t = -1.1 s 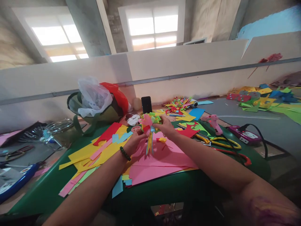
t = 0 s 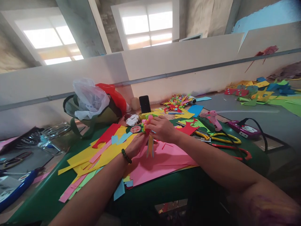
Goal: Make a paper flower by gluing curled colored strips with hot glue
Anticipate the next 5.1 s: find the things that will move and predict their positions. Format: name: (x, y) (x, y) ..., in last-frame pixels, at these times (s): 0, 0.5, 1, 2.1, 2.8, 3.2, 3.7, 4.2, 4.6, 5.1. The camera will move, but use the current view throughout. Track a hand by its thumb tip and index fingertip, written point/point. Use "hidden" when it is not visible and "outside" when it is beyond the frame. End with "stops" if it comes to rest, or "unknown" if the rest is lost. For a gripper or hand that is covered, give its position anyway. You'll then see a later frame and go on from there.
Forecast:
multicolored paper rosette with ribbon tails: (148, 124) (149, 125) (148, 126) (152, 141) stops
left hand: (152, 132)/(154, 134) (154, 132)/(157, 135) (153, 131)/(154, 134) (126, 117)/(122, 119) (116, 116)/(116, 122) (114, 117)/(116, 124) (119, 118)/(123, 124) (134, 127)/(131, 128) (136, 127)/(133, 130) (149, 140)/(146, 134)
right hand: (148, 130)/(145, 129) (149, 131)/(148, 129) (154, 128)/(146, 124) (164, 104)/(165, 102) (194, 86)/(190, 86) (152, 125)/(149, 125) (151, 125)/(147, 125) (149, 131)/(144, 130) (166, 120)/(165, 118) (170, 108)/(167, 106)

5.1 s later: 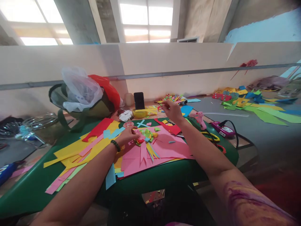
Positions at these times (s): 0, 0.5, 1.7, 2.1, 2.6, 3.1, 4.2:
multicolored paper rosette with ribbon tails: (146, 137) (136, 137) stops
left hand: (141, 136)/(139, 130) (132, 128)/(132, 125) (110, 111)/(109, 114) (89, 110)/(96, 115) (92, 107)/(98, 109) (124, 140)/(122, 136) (141, 129)/(140, 133)
right hand: (164, 106)/(161, 104) (163, 109)/(160, 107) (175, 99)/(174, 95) (175, 99)/(174, 96) (175, 98)/(174, 97) (250, 75)/(243, 66) (181, 120)/(183, 117)

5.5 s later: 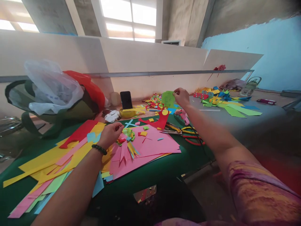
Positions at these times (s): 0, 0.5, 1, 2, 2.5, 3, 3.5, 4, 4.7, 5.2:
small green paper scrap: (168, 99) (168, 93) (160, 98) (154, 118) stops
wide light green paper strip: (233, 111) (233, 111) (233, 111) (232, 109) (237, 116) (243, 95) (149, 150) (141, 150) (144, 149) (150, 144)
right hand: (174, 94)/(173, 93) (173, 86)/(173, 86) (161, 99)/(160, 95) (224, 113)/(235, 113) (243, 122)/(246, 120) (219, 133)/(206, 129) (171, 144)/(160, 147) (165, 148)/(154, 148) (183, 138)/(180, 134) (188, 135)/(186, 135)

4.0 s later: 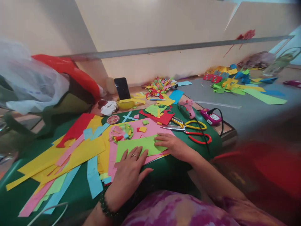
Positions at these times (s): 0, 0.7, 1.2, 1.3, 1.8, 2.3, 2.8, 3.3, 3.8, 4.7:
small green paper scrap: (155, 110) (155, 110) (155, 110) (155, 110) (155, 110) (162, 104) (166, 102) stops
wide light green paper strip: (140, 148) (143, 146) (148, 144) (149, 144) (151, 146) stops
red paper scrap with round cutout: (162, 118) (162, 118) (162, 118) (162, 118) (162, 118) (159, 102) (164, 69) (177, 59) (155, 98) (153, 101)
left hand: (148, 168)/(148, 152) (135, 159)/(139, 147) (135, 156)/(143, 151) (138, 157)/(145, 153) (148, 156)/(152, 158) (148, 156)/(151, 158) (148, 157)/(152, 158) (148, 157)/(152, 156) (148, 159)/(152, 157) (150, 159)/(153, 152)
right hand: (165, 146)/(153, 146) (185, 134)/(182, 129) (191, 132)/(189, 130) (191, 132)/(189, 130) (172, 127)/(173, 121) (171, 101)/(170, 101) (177, 73)/(175, 74) (185, 53)/(184, 55) (160, 107)/(159, 107) (169, 142)/(169, 138)

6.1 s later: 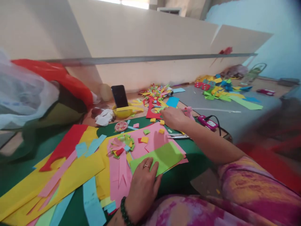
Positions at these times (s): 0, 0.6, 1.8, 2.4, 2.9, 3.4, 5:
red paper scrap with round cutout: (153, 110) (153, 110) (153, 110) (153, 110) (153, 110) (153, 110) (160, 98)
round pink patterned lid: (121, 126) (121, 126) (121, 126) (117, 128) (117, 125) (130, 115) (134, 122)
left hand: (157, 173)/(159, 165) (158, 171)/(157, 163) (157, 173)/(159, 165) (161, 177)/(160, 167) (162, 177)/(160, 167) (160, 177)/(160, 166) (158, 174)/(159, 163)
right hand: (165, 118)/(162, 117) (177, 143)/(178, 143) (158, 110)/(156, 107) (125, 132)/(120, 126) (117, 133)/(119, 124) (127, 117)/(132, 116) (168, 88)/(169, 87)

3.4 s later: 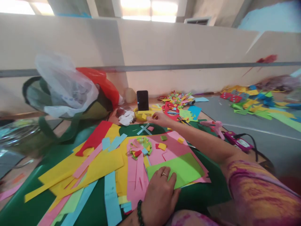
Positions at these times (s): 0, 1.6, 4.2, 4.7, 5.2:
red paper scrap with round cutout: (171, 113) (181, 105) (182, 117) stops
round pink patterned lid: (151, 119) (152, 126) stops
short yellow paper strip: (145, 112) (145, 112) (145, 112) (144, 113) (158, 109)
right hand: (147, 120)/(151, 120) (191, 96)/(193, 95) (183, 92)/(186, 84) (153, 118)/(154, 116) (149, 106)/(150, 103)

